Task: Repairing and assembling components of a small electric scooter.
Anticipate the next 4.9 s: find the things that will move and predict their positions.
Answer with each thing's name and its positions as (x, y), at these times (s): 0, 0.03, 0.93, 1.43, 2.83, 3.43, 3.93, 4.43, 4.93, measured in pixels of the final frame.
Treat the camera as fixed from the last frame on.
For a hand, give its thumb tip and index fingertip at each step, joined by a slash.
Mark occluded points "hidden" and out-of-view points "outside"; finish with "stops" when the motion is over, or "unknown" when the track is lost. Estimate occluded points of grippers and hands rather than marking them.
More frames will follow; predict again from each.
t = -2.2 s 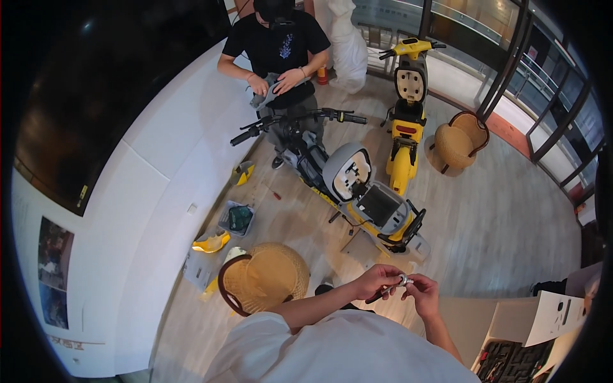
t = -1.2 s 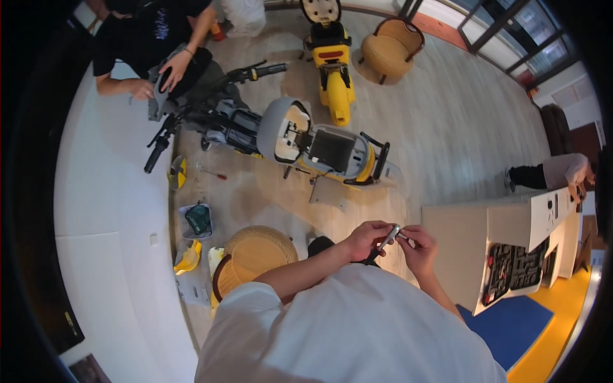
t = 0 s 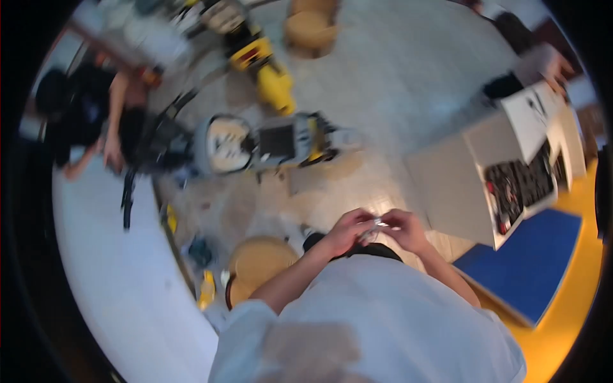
chrome ratchet wrench with black handle: (371, 229) (373, 229) (463, 227) (492, 190) (496, 195) (501, 195) (506, 222) (542, 173) (488, 141)
small silver bolt: hidden hidden (538, 132) (538, 132) (538, 132) (538, 132) (539, 131) (540, 125) (471, 134)
left hand: (374, 220)/(378, 218) (374, 221)/(377, 219) (459, 219)/(464, 218) (491, 183)/(491, 184) (472, 160)/(473, 159) (517, 145)/(515, 138) (534, 130)/(533, 130) (531, 126)/(533, 124) (462, 139)/(463, 133)
right hand: (380, 228)/(382, 222) (381, 229)/(382, 221) (470, 229)/(468, 224) (498, 191)/(496, 188) (491, 194)/(495, 194) (500, 196)/(503, 194) (505, 218)/(507, 214) (542, 170)/(540, 161) (489, 142)/(482, 132)

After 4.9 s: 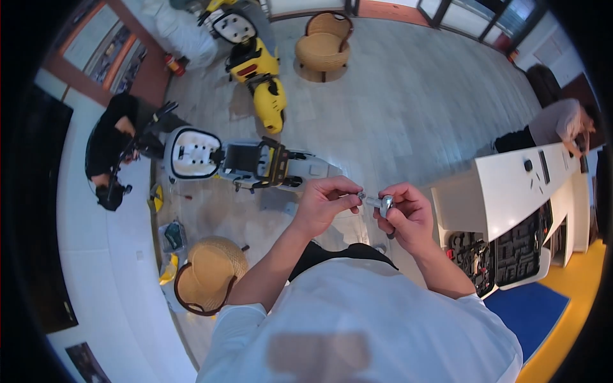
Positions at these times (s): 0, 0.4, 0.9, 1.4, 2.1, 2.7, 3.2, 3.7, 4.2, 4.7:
chrome ratchet wrench with black handle: (386, 209) (306, 193) (295, 146) (254, 163) (234, 159) (233, 160) (233, 161) (235, 167) (229, 164) (228, 161)
small silver bolt: (361, 195) (285, 186) (277, 145) hidden hidden hidden hidden hidden hidden hidden
left hand: (356, 198)/(360, 191) (290, 194)/(290, 184) (282, 156)/(280, 148) (251, 171)/(251, 165) (233, 159)/(235, 158) (231, 161)/(232, 161) (229, 160)/(232, 161) (229, 160)/(231, 162) (226, 157)/(227, 158) (227, 161)/(227, 157)
right hand: (387, 211)/(381, 195) (303, 200)/(297, 183) (291, 142)/(288, 141) (249, 163)/(249, 162) (233, 161)/(234, 157) (233, 163)/(235, 161) (231, 162)/(237, 162) (236, 168)/(239, 176) (221, 176)/(222, 174) (226, 175)/(228, 175)

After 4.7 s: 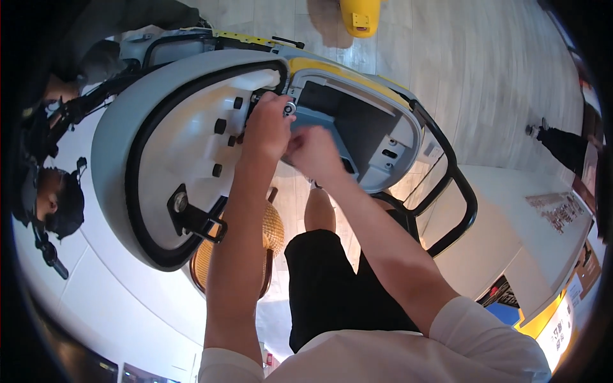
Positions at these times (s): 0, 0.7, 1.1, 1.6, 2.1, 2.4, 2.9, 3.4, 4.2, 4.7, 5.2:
chrome ratchet wrench with black handle: (289, 112) (288, 111) (283, 163) (294, 180) (303, 204) (300, 208) (303, 208) (302, 205) (304, 206) (304, 207) (317, 207)
left hand: (290, 114)/(288, 100) (297, 112)/(285, 99) (294, 158)/(283, 147) (302, 176)/(294, 166) (310, 203)/(303, 193) (309, 206)/(300, 196) (311, 207)/(303, 198) (308, 206)/(304, 199) (311, 206)/(309, 199) (310, 207)/(310, 200) (320, 205)/(322, 199)
right hand: (287, 149)/(288, 144) (302, 108)/(293, 97) (302, 105)/(292, 100) (306, 104)/(303, 98) (306, 105)/(301, 98) (314, 107)/(306, 99) (306, 106)/(312, 102) (309, 104)/(310, 98) (302, 97)/(301, 109) (309, 113)/(312, 112) (296, 96)/(298, 99)

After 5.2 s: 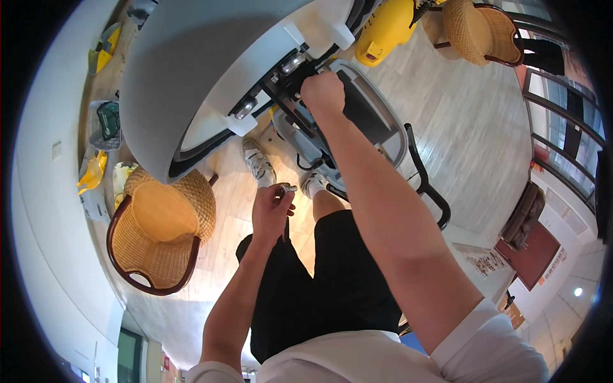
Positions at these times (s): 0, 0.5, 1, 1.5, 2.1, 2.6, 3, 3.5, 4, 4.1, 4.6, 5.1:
chrome ratchet wrench with black handle: (284, 194) (277, 198) (278, 199) (303, 168) (329, 97) (325, 92) (323, 92) (319, 96) (326, 87) (323, 91) (321, 97) (320, 90)
left hand: (289, 192)/(290, 188) (284, 197)/(284, 194) (285, 198)/(283, 194) (300, 153)/(298, 151) (314, 94)/(314, 95) (313, 88)/(312, 89) (313, 88)/(310, 89) (312, 89)/(307, 85) (315, 84)/(310, 84) (314, 88)/(308, 86) (315, 94)/(306, 88) (309, 86)/(304, 87)
right hand: (312, 80)/(309, 84) (317, 84)/(319, 82) (307, 93)/(310, 94) (317, 147)/(320, 147) (338, 102)/(342, 102) (338, 100)/(344, 99) (343, 102)/(345, 98) (336, 108)/(338, 106) (339, 93)/(345, 97) (334, 97)/(341, 102) (330, 104)/(335, 104) (331, 93)/(339, 95)

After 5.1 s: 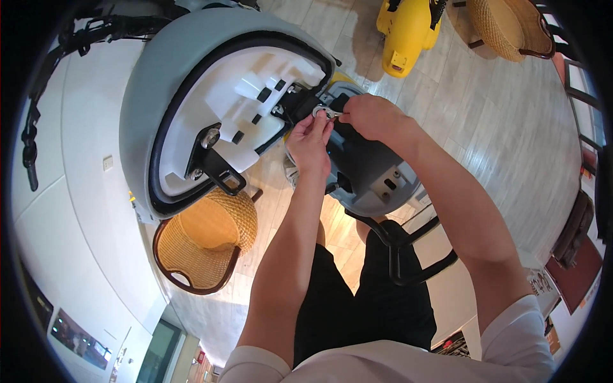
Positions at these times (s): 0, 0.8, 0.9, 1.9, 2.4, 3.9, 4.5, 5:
left hand: (319, 112)/(316, 113) (320, 122)/(317, 117) (320, 120)/(317, 116) (324, 125)/(316, 111) (317, 127)/(317, 114) (321, 118)/(321, 115) (324, 111)/(319, 102) (322, 130)/(318, 122)
right hand: (342, 116)/(353, 117) (353, 127)/(351, 123) (352, 127)/(351, 124) (353, 128)/(350, 119) (352, 131)/(348, 125) (346, 125)/(356, 121) (300, 132)/(299, 128) (348, 124)/(351, 122)

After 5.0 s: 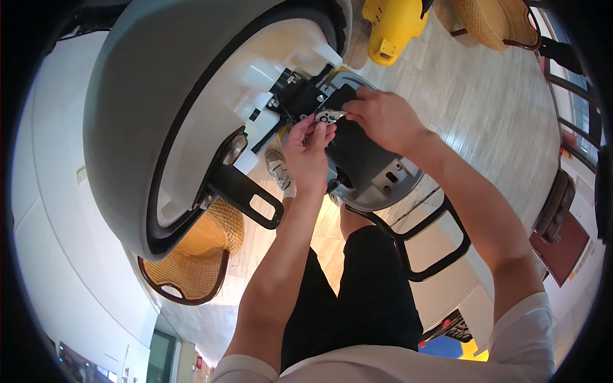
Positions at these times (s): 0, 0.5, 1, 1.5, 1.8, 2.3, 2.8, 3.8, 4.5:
left hand: (322, 123)/(316, 114) (323, 109)/(317, 104) (319, 115)/(313, 108) (319, 106)/(313, 101) (319, 106)/(312, 99) (331, 102)/(332, 91) (319, 120)/(311, 110) (319, 108)/(314, 99) (315, 113)/(315, 105)
right hand: (352, 117)/(353, 114) (353, 105)/(349, 99) (349, 115)/(347, 113) (350, 111)/(347, 108) (327, 130)/(330, 129) (297, 110)/(290, 103) (350, 122)/(348, 117) (348, 109)/(348, 109) (324, 114)/(335, 111)

